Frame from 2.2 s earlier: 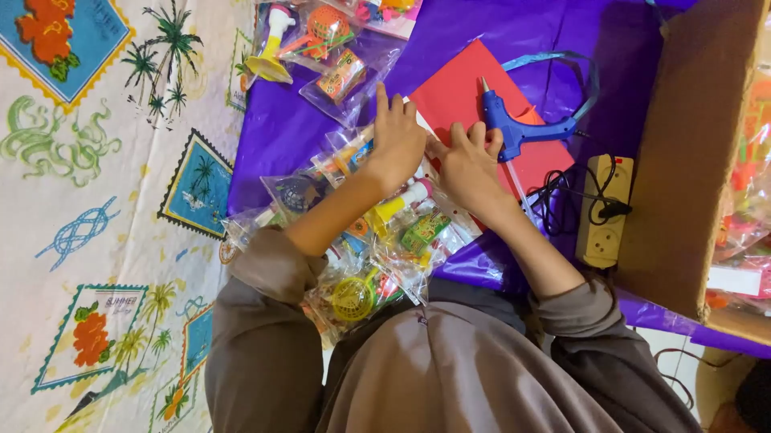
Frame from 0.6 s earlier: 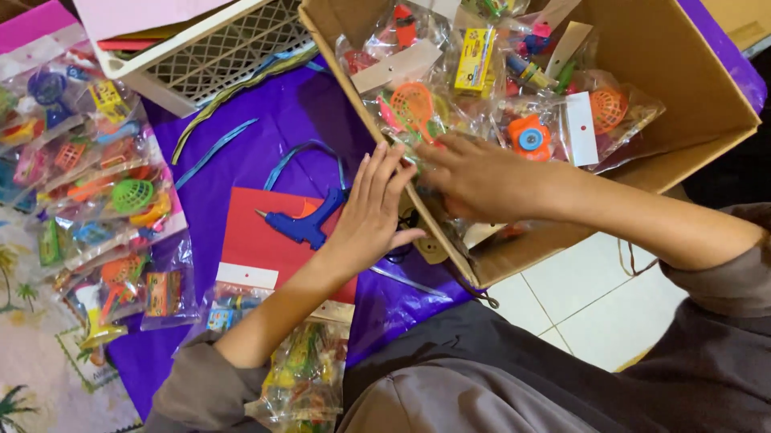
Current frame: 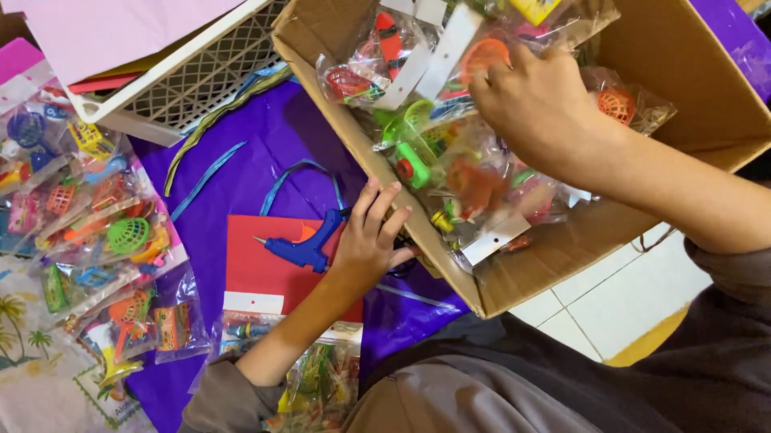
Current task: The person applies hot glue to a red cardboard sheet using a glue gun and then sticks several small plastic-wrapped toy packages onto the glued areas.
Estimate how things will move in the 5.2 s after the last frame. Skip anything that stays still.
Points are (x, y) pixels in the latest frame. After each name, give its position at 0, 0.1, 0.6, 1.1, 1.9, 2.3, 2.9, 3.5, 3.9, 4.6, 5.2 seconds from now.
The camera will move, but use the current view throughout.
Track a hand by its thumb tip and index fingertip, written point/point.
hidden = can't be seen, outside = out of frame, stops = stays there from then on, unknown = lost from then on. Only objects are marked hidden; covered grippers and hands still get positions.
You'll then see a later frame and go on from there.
bagged green and yellow toy: (443, 219) (443, 219) (443, 219) (426, 236) (381, 283) (314, 371) (280, 382) (299, 364) (280, 349) (440, 269) hidden
bagged orange scoop and ball toy: (484, 63) (470, 71) stops
bagged small red printed box: (475, 186) (475, 186) (470, 152) (457, 161) stops
left hand: (423, 252)/(406, 212) (420, 253)/(405, 212) (428, 246)/(407, 206) (430, 246)/(408, 204) (371, 300)/(367, 245) (313, 378)/(308, 368) outside/(233, 371) (269, 397)/(262, 341) (266, 374)/(258, 340) (391, 297)/(380, 259) (454, 265)/(438, 239)
right hand: (536, 101)/(507, 97) (504, 134)/(481, 117) (480, 204)/(470, 202) (446, 229)/(442, 221) (415, 280)/(412, 280) (349, 397)/(328, 344) (298, 364)/(302, 346) (289, 336)/(288, 330) (286, 358)/(269, 318) (456, 275)/(431, 258) (496, 217)/(468, 199)

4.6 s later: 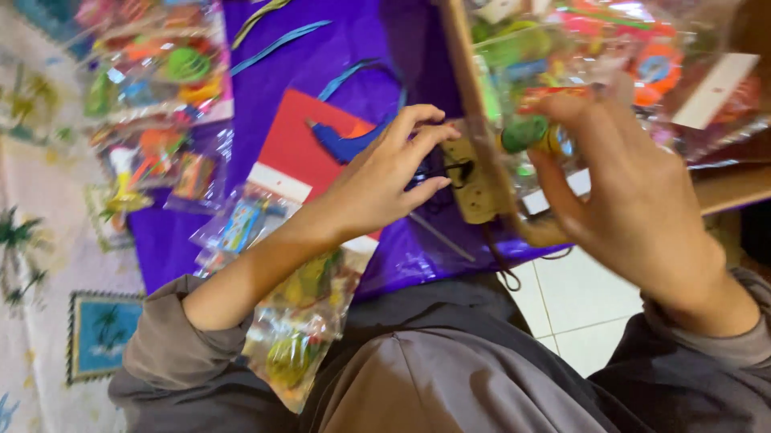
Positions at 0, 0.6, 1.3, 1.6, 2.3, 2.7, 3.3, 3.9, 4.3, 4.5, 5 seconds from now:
bagged green and yellow toy: (534, 135) hidden hidden (563, 152) (542, 141) (528, 133) (520, 127) hidden hidden hidden hidden
bagged orange toy camera: (653, 69) (653, 69) (653, 69) (653, 69) (653, 69) (653, 69) (653, 69) (625, 97) (529, 94) (386, 173) (248, 220)
bagged orange scoop and ball toy: (596, 22) (596, 22) (596, 22) outside outside outside outside outside outside outside hidden
left hand: (446, 182)/(454, 134) (519, 177)/(509, 151) (503, 208)/(510, 150) (492, 207)/(503, 152) (491, 204)/(502, 150) (499, 203)/(498, 151) (490, 204)/(499, 154) (482, 151)/(501, 132) (380, 116)/(415, 131) (306, 137)/(373, 151) (245, 222)/(224, 165)
right hand: (547, 148)/(539, 105) (585, 137)/(559, 116) (528, 146)/(516, 130) (587, 81)/(591, 39) (561, 153)/(539, 142) (568, 188)/(571, 192) (628, 129)/(635, 126) (679, 130)/(629, 89) (616, 74)/(555, 78) (446, 162)/(424, 173) (302, 195)/(296, 205)

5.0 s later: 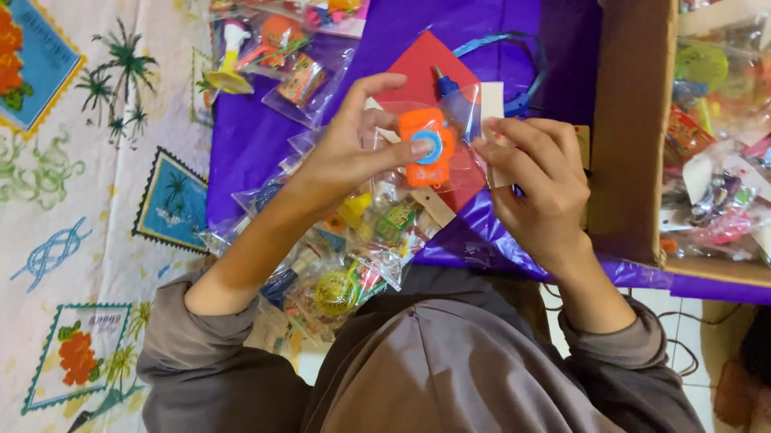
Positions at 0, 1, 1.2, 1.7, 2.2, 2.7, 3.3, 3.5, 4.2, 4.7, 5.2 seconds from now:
blue hot glue gun: (453, 99) (453, 99) (462, 109) (460, 106) (482, 81) (471, 117) (445, 153) (446, 152) (443, 152) stops
bagged orange toy camera: (425, 147) (386, 185) (360, 179) (346, 175) (349, 183) (347, 192) (358, 211) (367, 211) stops
left hand: (424, 147)/(406, 83) (401, 140)/(396, 138) (372, 124)/(364, 125) (351, 122)/(350, 127) (360, 136)/(358, 142) (362, 156)/(365, 141) (388, 173)/(387, 147) (396, 179)/(388, 153) (389, 173)/(385, 153) stops
right hand: (491, 143)/(481, 149) (468, 130)/(442, 107) (501, 123)/(484, 95) (489, 118)/(468, 89) (462, 124)/(466, 78) (448, 131)/(448, 126) (436, 168)/(444, 160) (437, 167)/(445, 160) (436, 166)/(444, 158) (433, 169)/(442, 157) (428, 171)/(441, 155)

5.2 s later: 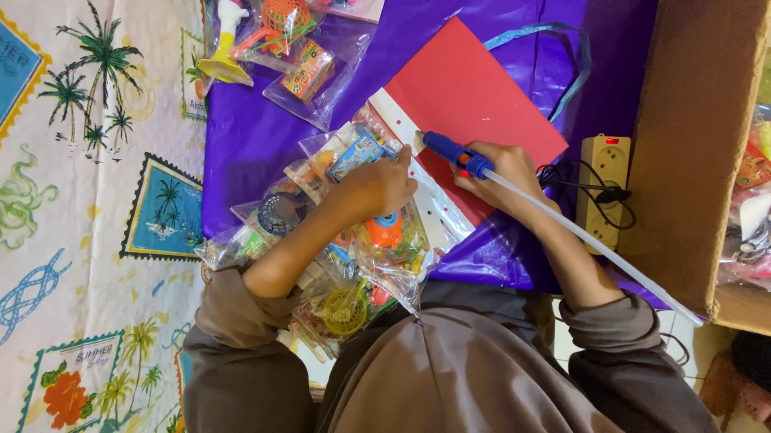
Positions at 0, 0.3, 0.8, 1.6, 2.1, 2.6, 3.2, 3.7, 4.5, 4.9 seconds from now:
right hand: (449, 180)/(464, 163) (449, 180)/(462, 163) (450, 181)/(466, 170) (456, 182)/(474, 174) (455, 182)/(473, 176) (453, 178)/(478, 179) stops

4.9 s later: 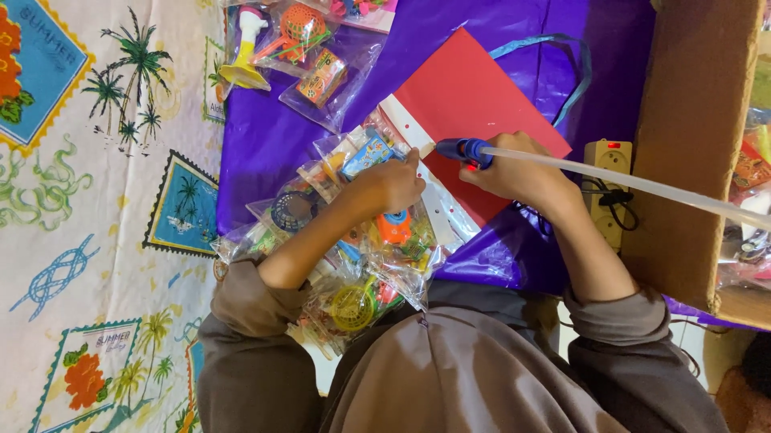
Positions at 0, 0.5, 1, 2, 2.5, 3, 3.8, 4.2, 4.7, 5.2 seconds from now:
blue hot glue gun: (465, 152) (491, 148) (479, 128) (456, 131) stops
bagged orange toy camera: (394, 225) (411, 207) (418, 193) (424, 183) stops
left hand: (420, 188)/(412, 162) (429, 156)/(434, 153) (425, 143)/(422, 123) (414, 146)/(414, 145) (420, 152)/(414, 151) (431, 152)/(419, 141) (432, 154)/(415, 149) (432, 153)/(417, 143) (430, 158)/(413, 146) (425, 152)/(412, 141)
right hand: (461, 177)/(485, 180) (478, 177)/(489, 171) (461, 161)/(473, 154) (464, 154)/(461, 148) (458, 154)/(458, 148) (456, 154)/(459, 149) (457, 162)/(460, 150) (459, 163)/(461, 149) stops

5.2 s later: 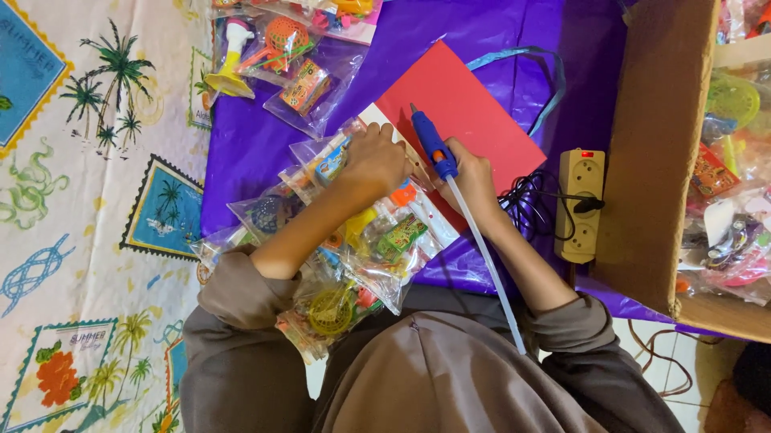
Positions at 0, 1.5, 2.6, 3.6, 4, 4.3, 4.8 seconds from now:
blue hot glue gun: (434, 144) (439, 147) (454, 128) (461, 188) stops
left hand: (406, 162)/(394, 151) (418, 174)/(406, 170) (423, 195)/(416, 176) (439, 162)/(402, 168) (439, 159)/(403, 165) (429, 158)/(404, 158) (433, 162)/(404, 168)
right hand: (440, 176)/(440, 159) (437, 174)/(443, 161) (432, 163)/(442, 146) (441, 200)/(465, 232) (439, 197)/(465, 222) (441, 200)/(463, 216) (451, 207)/(466, 212)

